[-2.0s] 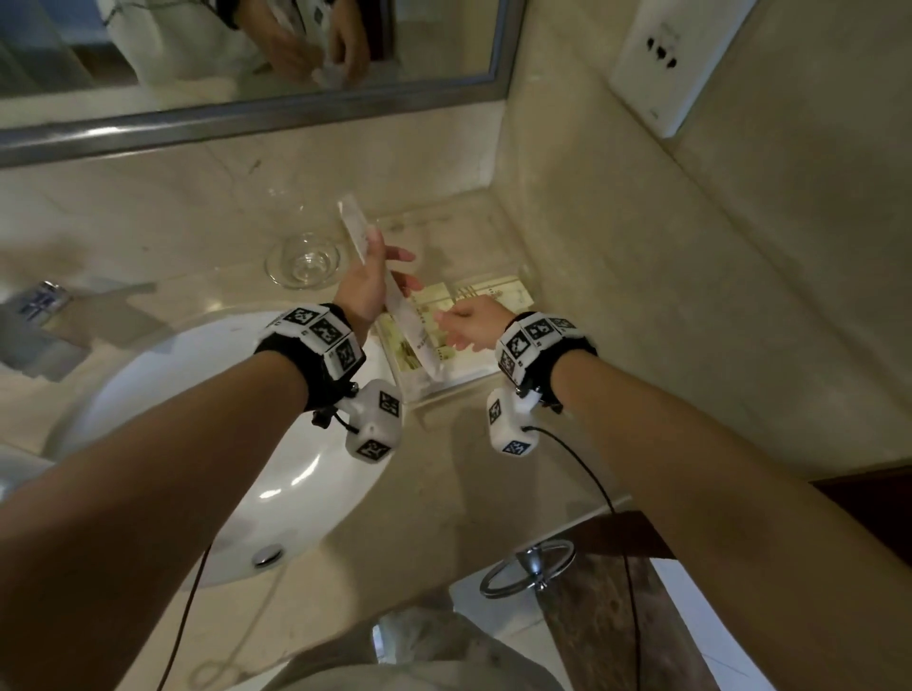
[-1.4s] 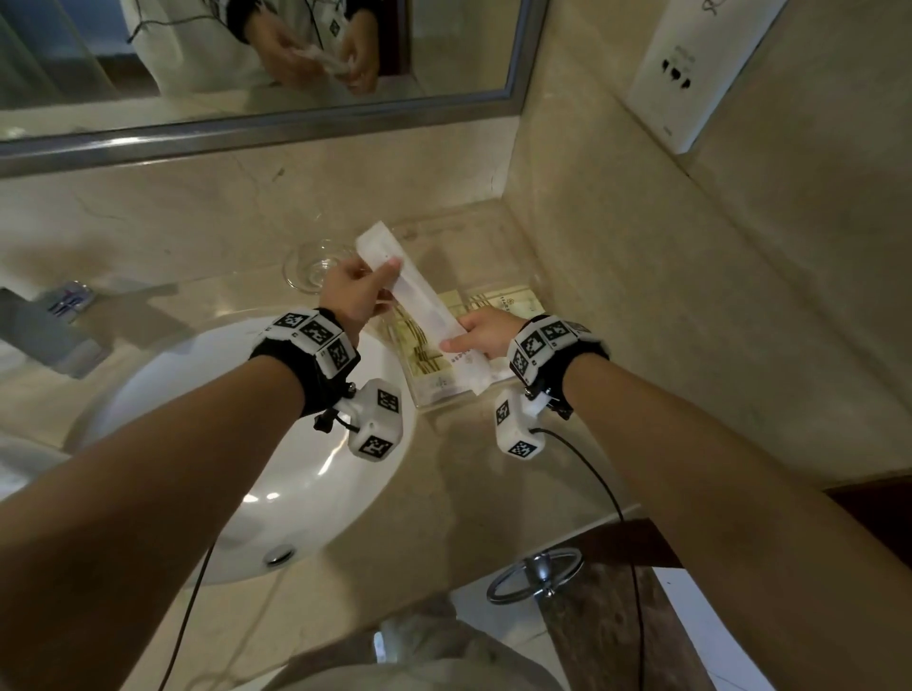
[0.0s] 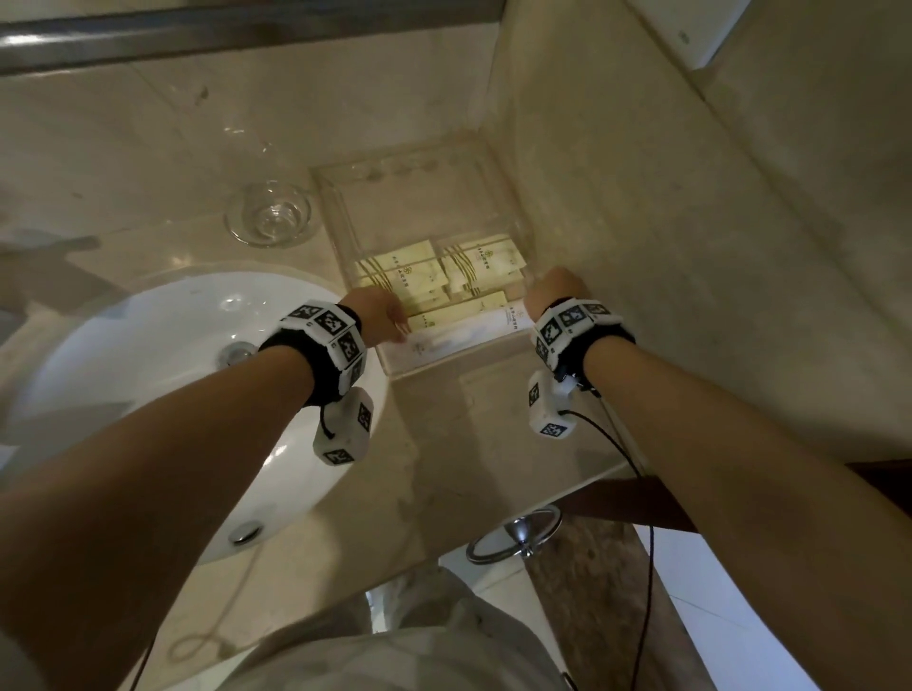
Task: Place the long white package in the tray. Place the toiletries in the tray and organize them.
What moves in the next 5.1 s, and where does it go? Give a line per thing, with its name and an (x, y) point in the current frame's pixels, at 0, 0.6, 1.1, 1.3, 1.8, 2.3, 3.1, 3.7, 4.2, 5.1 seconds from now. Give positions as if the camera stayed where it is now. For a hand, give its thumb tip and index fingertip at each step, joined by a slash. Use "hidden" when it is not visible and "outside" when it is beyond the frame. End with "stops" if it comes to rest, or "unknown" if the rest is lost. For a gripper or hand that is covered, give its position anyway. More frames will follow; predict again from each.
frosted packet with dark razor and tube: hidden outside outside outside outside (48, 351) (51, 360) (115, 310) (355, 245) (474, 260)
small white packet with red nail file: hidden outside outside outside outside outside outside (94, 373) (316, 280) (423, 309)
left hand: (403, 335)/(401, 324) (49, 262)/(37, 268) outside outside outside outside outside (42, 373)/(29, 367) (278, 278)/(278, 278) (401, 321)/(401, 306)
right hand: (536, 293)/(541, 296) (103, 223)/(101, 249) outside outside outside (98, 376)/(124, 361) (102, 381)/(125, 370) (164, 367)/(187, 332) (358, 233)/(367, 277) (447, 308)/(456, 313)

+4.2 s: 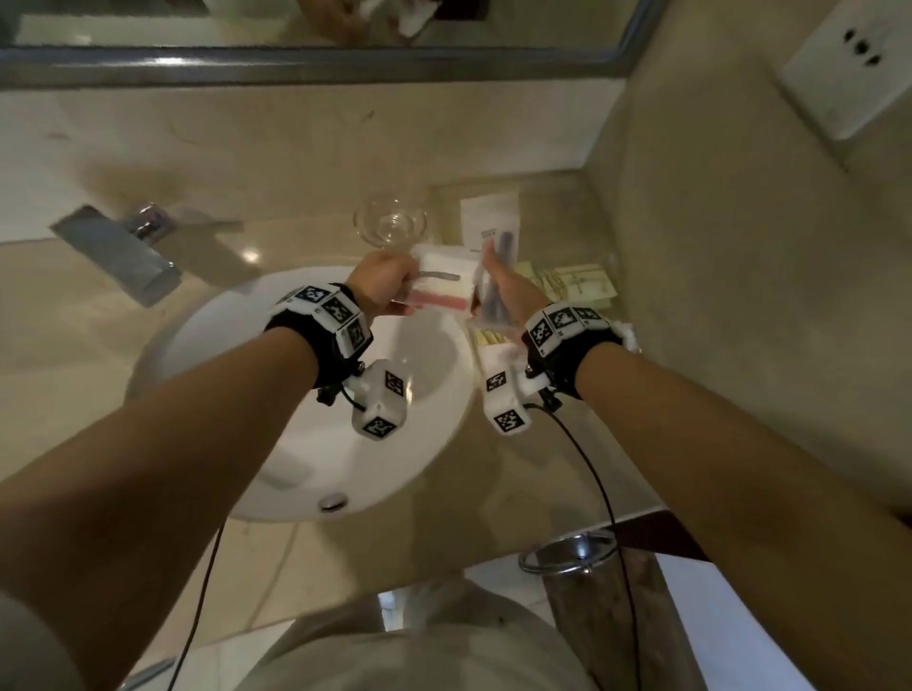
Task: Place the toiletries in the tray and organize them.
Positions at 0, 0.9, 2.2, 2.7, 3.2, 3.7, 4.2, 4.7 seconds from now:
frosted packet with dark razor and tube: (492, 254) (588, 280) (544, 272) (558, 278) (581, 298) (598, 304) (580, 312) (573, 317)
small white packet with red nail file: (443, 281) (522, 320) (506, 337) stops
left hand: (412, 274)/(418, 274) (506, 327)/(511, 314) (463, 292)/(467, 290) (520, 267)/(504, 239) (538, 289)/(539, 284) (531, 291)/(527, 296) (505, 308)/(504, 312) (499, 306)/(499, 310)
right hand: (489, 244)/(478, 284) (546, 322)/(554, 327) (534, 316)/(552, 317) (528, 327)/(549, 321) (595, 339)/(588, 331) (631, 306)/(635, 314) (615, 312)/(608, 318) (613, 316)/(622, 329)

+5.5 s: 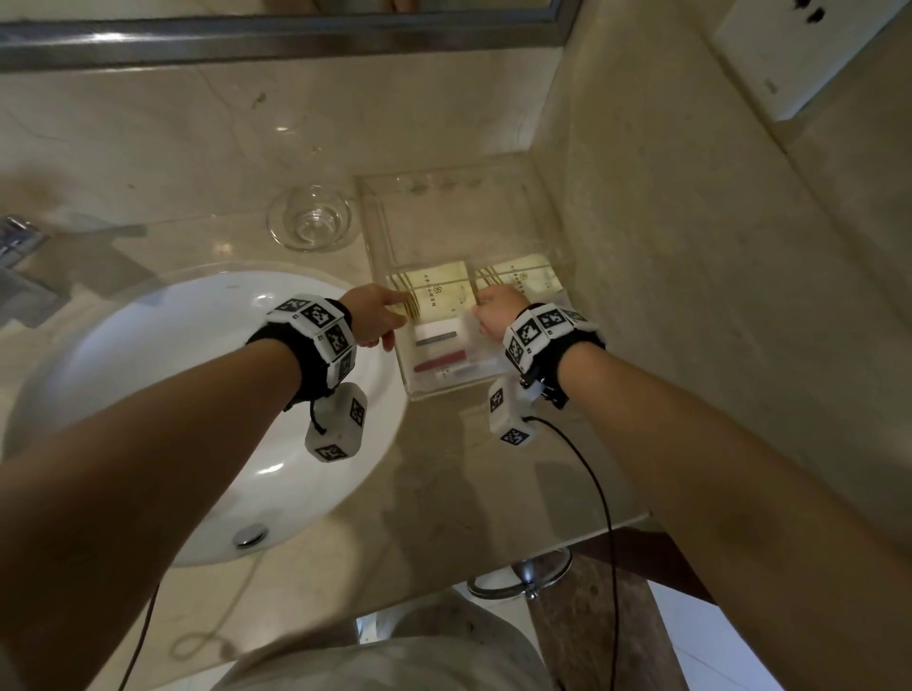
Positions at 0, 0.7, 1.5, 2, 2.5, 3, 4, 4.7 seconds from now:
stack of yellow sachets: (435, 292) (434, 287) (439, 270) stops
left hand: (401, 316)/(408, 291) (403, 306)/(411, 300) (489, 309)/(492, 328) (504, 305)/(502, 317) (491, 316)/(494, 330) (495, 304)/(504, 311) (500, 305)/(495, 318) (510, 299)/(506, 308)
right hand: (482, 317)/(471, 309) (466, 300)/(459, 309) (549, 309)/(542, 309) (553, 312)/(542, 306) (543, 309)/(527, 303) (539, 320)/(527, 314) (518, 326)/(515, 319) (518, 327)/(512, 317)

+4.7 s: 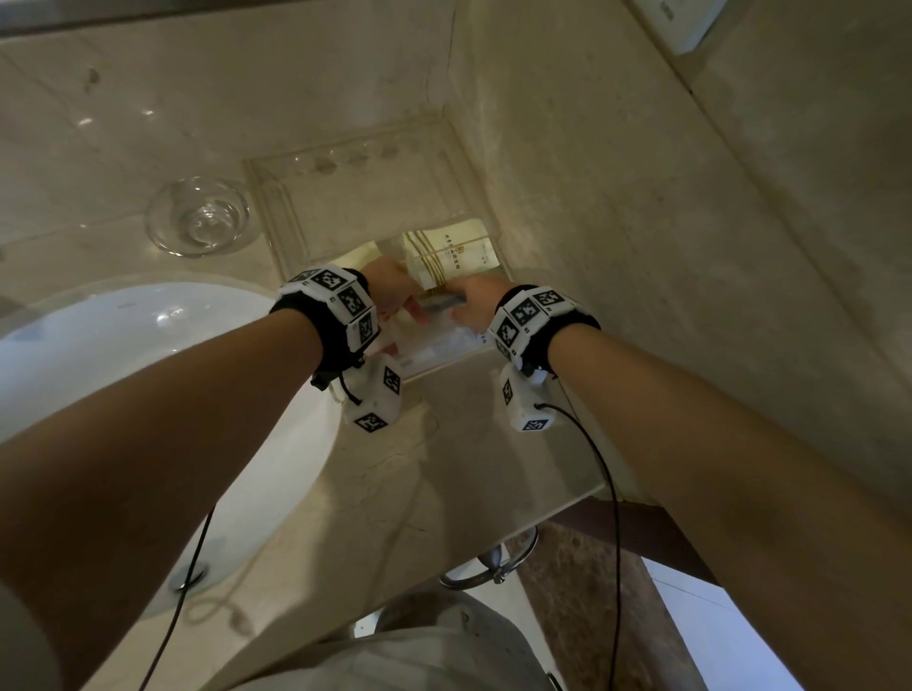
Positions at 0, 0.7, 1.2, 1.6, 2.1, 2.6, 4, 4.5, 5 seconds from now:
small white packet with red nail file: (390, 343) (390, 343) (390, 343) (390, 343) (377, 353) (366, 365) (353, 369) (350, 372) (374, 316)
stack of yellow sachets: (353, 258) (353, 258) (351, 282) (346, 285) (344, 286) (348, 283) (345, 289) (336, 281) (336, 281)
left hand: (434, 281)/(434, 291) (417, 293)/(417, 300) (335, 323)/(327, 331) (328, 325)/(330, 329) (313, 305)/(319, 317) (310, 290)/(322, 305) (326, 290)/(341, 290) (334, 368)/(304, 374) (321, 312)/(316, 311)
right hand: (450, 310)/(445, 299) (479, 278)/(473, 282) (407, 288)/(410, 300) (396, 308)/(389, 314) (380, 327)/(366, 330) (371, 336)/(353, 330) (407, 307)/(409, 319) (362, 342)/(374, 333) (386, 305)/(402, 300)

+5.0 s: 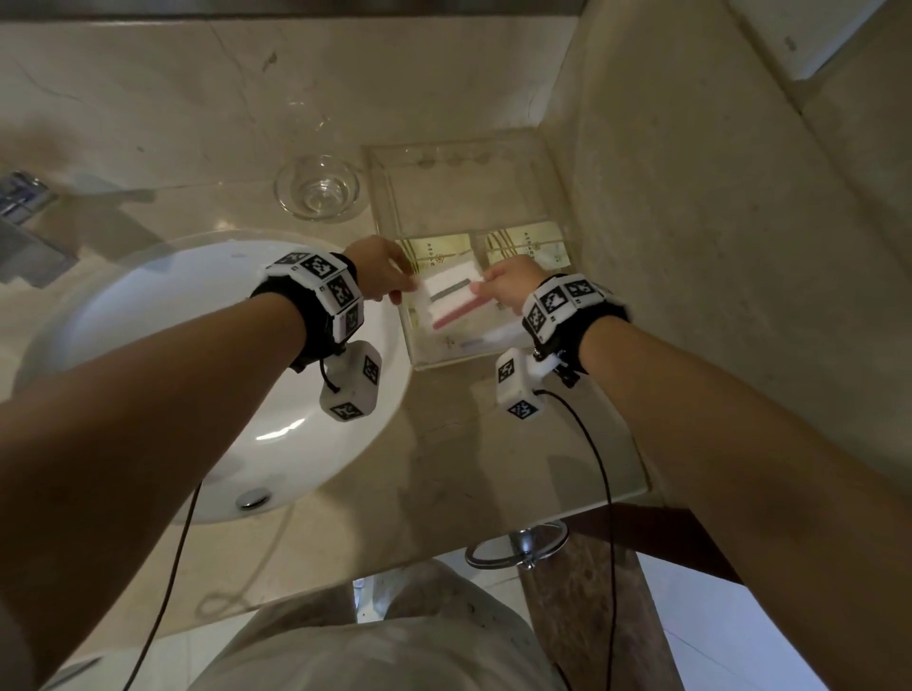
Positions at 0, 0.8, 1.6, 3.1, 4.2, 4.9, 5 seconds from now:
frosted packet with dark razor and tube: hidden (512, 296) (532, 290) (557, 280) (543, 275) (541, 302) (541, 302)
small white packet with red nail file: (455, 295) (455, 298) (455, 314) (472, 313) (463, 310) stops
left hand: (415, 280)/(411, 279) (461, 294)/(460, 276) (451, 318)/(439, 283) (480, 298)/(478, 270) (482, 283)/(473, 283) (445, 345)/(443, 352) (447, 341)/(446, 346)
right hand: (471, 285)/(482, 285) (499, 300)/(497, 287) (520, 292)/(517, 289) (551, 292)/(545, 277) (518, 295)/(520, 281) (499, 337)/(494, 333) (511, 323)/(510, 326)

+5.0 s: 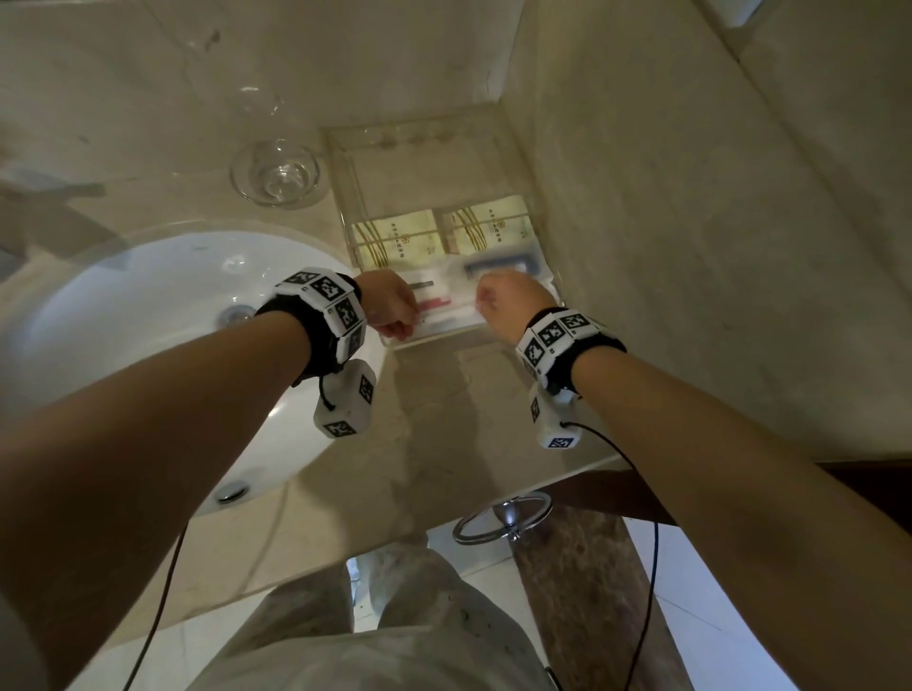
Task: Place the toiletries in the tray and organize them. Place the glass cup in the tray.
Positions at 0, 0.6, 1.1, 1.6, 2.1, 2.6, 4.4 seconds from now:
clear plastic drawer tray: (452, 271) (452, 271) (448, 268) (443, 247) (433, 200) (424, 171) (365, 156)
left hand: (417, 319)/(417, 325) (423, 278)/(407, 266) (431, 339)/(417, 249) (400, 328)/(415, 240) (385, 267)/(404, 211) (375, 241)/(398, 203) outside
right hand: (480, 298)/(480, 302) (493, 299)/(506, 264) (504, 318)/(471, 242) (490, 296)/(468, 224) (490, 240)/(465, 203) (479, 224)/(461, 215) (230, 221)/(248, 222)

